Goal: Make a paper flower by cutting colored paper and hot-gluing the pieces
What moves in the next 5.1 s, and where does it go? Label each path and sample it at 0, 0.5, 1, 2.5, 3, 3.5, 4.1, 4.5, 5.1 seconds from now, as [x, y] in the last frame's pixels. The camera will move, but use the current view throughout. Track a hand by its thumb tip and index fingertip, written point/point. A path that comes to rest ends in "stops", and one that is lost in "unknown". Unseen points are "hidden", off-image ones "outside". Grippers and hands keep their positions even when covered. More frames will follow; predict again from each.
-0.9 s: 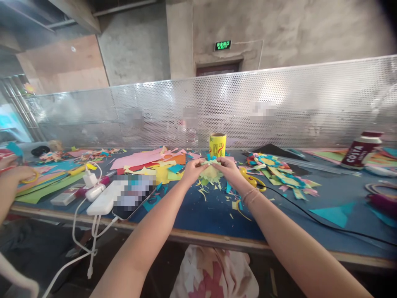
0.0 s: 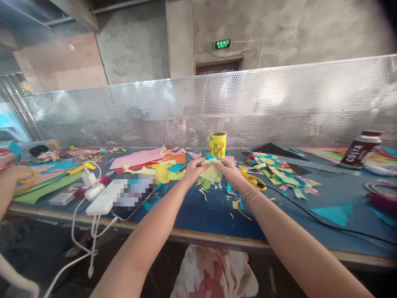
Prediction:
left hand: [212, 163]/[208, 167] [215, 166]/[209, 172] [209, 162]/[208, 162] [203, 155]/[200, 158] [206, 158]/[205, 160] [209, 163]/[205, 159] [205, 159]/[206, 163] [208, 161]/[209, 164] [209, 162]/[207, 168]
right hand: [211, 162]/[211, 164] [213, 161]/[216, 164] [209, 165]/[210, 162] [206, 173]/[211, 171] [209, 164]/[218, 168] [210, 164]/[216, 167] [212, 163]/[221, 166] [212, 162]/[216, 164] [211, 164]/[213, 164]

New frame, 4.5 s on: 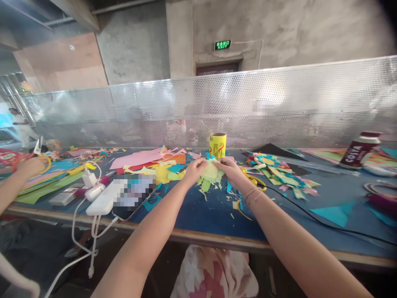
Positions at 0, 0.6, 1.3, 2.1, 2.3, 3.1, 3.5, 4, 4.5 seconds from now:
light green layered paper flower: [210, 172] [212, 173] [215, 174] [211, 178] [213, 183] stops
left hand: [208, 162]/[209, 165] [209, 163]/[207, 169] [210, 164]/[208, 169] [200, 159]/[196, 161] [195, 156]/[192, 160] [194, 154]/[194, 156] [205, 160]/[203, 161] [210, 165]/[207, 166] [209, 164]/[205, 168]
right hand: [212, 162]/[216, 165] [211, 165]/[213, 165] [212, 164]/[215, 165] [213, 172]/[211, 168] [217, 173]/[211, 170] [217, 167]/[212, 162] [220, 164]/[217, 157] [217, 167]/[215, 159] [215, 167]/[214, 160]

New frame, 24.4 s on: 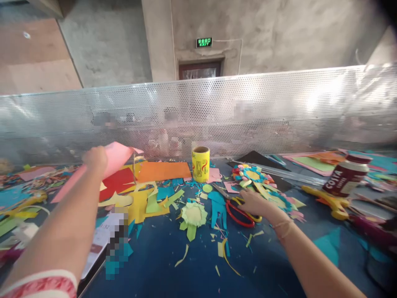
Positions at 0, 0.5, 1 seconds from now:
large pink paper sheet: [102, 164] [104, 123] [145, 148]
left hand: [100, 147]/[101, 152] [87, 103]/[88, 100] [119, 132]/[120, 133]
right hand: [242, 205]/[240, 199] [234, 206]/[234, 199] [233, 201]/[233, 200]

